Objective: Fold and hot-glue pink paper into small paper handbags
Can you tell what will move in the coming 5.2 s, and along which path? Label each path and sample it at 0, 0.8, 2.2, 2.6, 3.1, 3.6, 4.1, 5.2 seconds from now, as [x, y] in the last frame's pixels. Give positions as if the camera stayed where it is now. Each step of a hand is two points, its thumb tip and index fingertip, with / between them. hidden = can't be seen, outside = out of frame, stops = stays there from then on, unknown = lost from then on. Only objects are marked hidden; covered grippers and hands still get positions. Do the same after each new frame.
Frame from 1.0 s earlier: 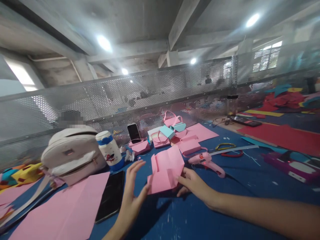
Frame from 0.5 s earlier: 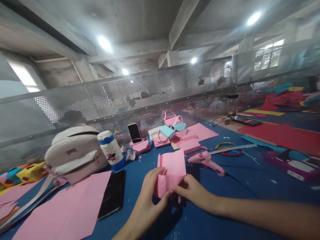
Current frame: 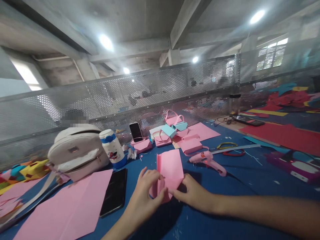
folded pink paper bag: [169, 172] [153, 165] [153, 178] [152, 177] [160, 183] [160, 181] [158, 189] [166, 182]
left hand: [164, 187]/[164, 185] [156, 173]/[153, 180] [152, 172]/[149, 170] [145, 166]/[142, 159] [161, 180]/[157, 183] [163, 178]/[164, 182] [157, 175]/[157, 173] [158, 180]/[156, 167]
right hand: [169, 191]/[169, 194] [160, 176]/[161, 175] [164, 168]/[166, 170] [165, 166]/[167, 168] [164, 170]/[170, 172] [164, 170]/[162, 166] [158, 185]/[160, 170] [159, 187]/[159, 188]

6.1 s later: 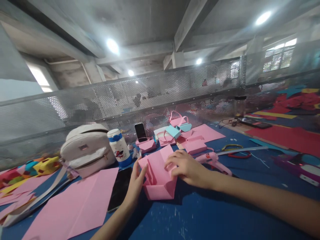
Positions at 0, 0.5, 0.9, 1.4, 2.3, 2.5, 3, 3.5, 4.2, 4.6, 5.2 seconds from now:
folded pink paper bag: [160, 175] [159, 169] [160, 164] [156, 165] [153, 167] [153, 167] [152, 169] [156, 176] [161, 182] [161, 183] [162, 189]
left hand: [148, 162]/[146, 156] [153, 168]/[154, 169] [152, 171]/[153, 169] [152, 171]/[152, 170] [150, 168]/[151, 175] [150, 168]/[151, 174] [151, 169]/[151, 177] [156, 172]/[153, 183] [161, 175]/[156, 190] [161, 177]/[158, 187] [163, 181]/[158, 183]
right hand: [177, 172]/[173, 182] [176, 165]/[172, 149] [171, 166]/[168, 162] [168, 173]/[166, 169] [168, 176]/[169, 169] [167, 177]/[170, 173] [167, 179]/[167, 174] [166, 180]/[175, 181] [168, 195]/[162, 185] [167, 193]/[163, 187] [167, 194]/[164, 189]

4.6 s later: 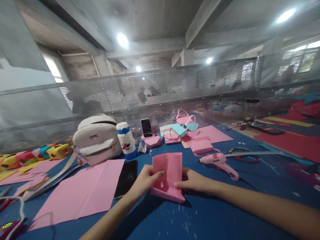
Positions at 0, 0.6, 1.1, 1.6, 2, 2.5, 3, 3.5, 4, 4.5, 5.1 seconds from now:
folded pink paper bag: [167, 177] [167, 182] [174, 166] [174, 165] [172, 167] [170, 172] [170, 172] [169, 169] [168, 167] [169, 167] [176, 162]
left hand: [167, 171]/[163, 180] [170, 175]/[164, 177] [174, 179]/[170, 172] [172, 185]/[168, 187] [169, 188]/[166, 189] [173, 191]/[170, 189] [171, 190]/[168, 190] [171, 182]/[168, 187] [169, 179]/[169, 186] [167, 179]/[171, 182] [165, 183]/[174, 180]
right hand: [173, 187]/[168, 181] [173, 188]/[169, 183] [172, 174]/[175, 180] [173, 173]/[174, 176] [174, 175]/[175, 178] [173, 179]/[180, 189] [174, 180]/[179, 188] [177, 185]/[178, 190] [177, 183]/[179, 188] [177, 186]/[184, 190] [173, 184]/[175, 192]

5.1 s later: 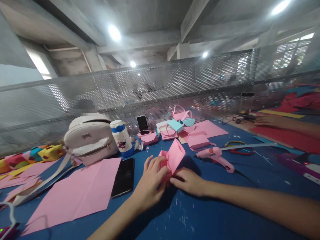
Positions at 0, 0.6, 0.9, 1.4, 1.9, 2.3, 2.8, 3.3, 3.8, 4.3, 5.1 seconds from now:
folded pink paper bag: [173, 158] [174, 162] [174, 160] [174, 166] [169, 165] [180, 183] [175, 187] [175, 194] [174, 197] [177, 201] [177, 200]
left hand: [162, 180]/[170, 177] [167, 179]/[173, 174] [168, 177]/[171, 161] [166, 175]/[171, 164] [155, 169]/[165, 164] [157, 174]/[169, 175] [157, 169]/[162, 169] [166, 177]/[163, 180] [169, 180]/[166, 182] [167, 186]/[164, 190] [161, 191]/[176, 192]
right hand: [169, 180]/[172, 188] [167, 172]/[174, 183] [172, 167]/[178, 179] [171, 166]/[174, 178] [179, 156]/[172, 158] [182, 176]/[163, 157] [176, 173]/[168, 158] [173, 177]/[168, 162] [174, 180]/[168, 165] [175, 182]/[171, 171] [176, 185]/[168, 168]

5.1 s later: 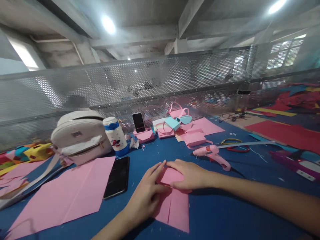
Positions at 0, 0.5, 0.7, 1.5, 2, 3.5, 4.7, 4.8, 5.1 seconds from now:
folded pink paper bag: [173, 200] [164, 181] [161, 177] [183, 190] [175, 179] [165, 180] [167, 179] [167, 179] [162, 174]
left hand: [156, 191]/[172, 191] [150, 167]/[151, 159] [150, 164]/[161, 163] [161, 179]/[158, 154] [162, 179]/[162, 162] [160, 185]/[166, 173] [161, 182]/[158, 163] stops
right hand: [172, 185]/[164, 167] [172, 170]/[165, 151] [171, 171]/[167, 146] [172, 171]/[160, 154] [168, 168]/[167, 171] [167, 180]/[164, 182] [170, 174]/[169, 176] stops

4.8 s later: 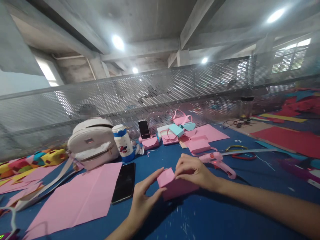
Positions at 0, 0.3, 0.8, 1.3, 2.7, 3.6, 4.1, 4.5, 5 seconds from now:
folded pink paper bag: [173, 184] [167, 179] [168, 184] [169, 186] [174, 181] [164, 170] [171, 176] [175, 169] [169, 161]
pink hot glue gun: [217, 160] [217, 160] [217, 160] [217, 160] [217, 160] [217, 160] [217, 160] [217, 160] [206, 155]
left hand: [167, 187]/[164, 169] [166, 186]/[164, 170] [168, 200]/[170, 176] [161, 193]/[170, 176] [170, 188]/[167, 169] [160, 178]/[161, 166] [160, 179]/[162, 166] [161, 173]/[164, 160] [161, 166]/[162, 157]
right hand: [175, 177]/[175, 179] [176, 178]/[174, 179] [179, 182]/[175, 184] [175, 177]/[176, 180] [175, 169]/[176, 172] [175, 171]/[176, 173] [195, 196]/[186, 193] [227, 170]/[223, 161] [202, 160]/[200, 167]

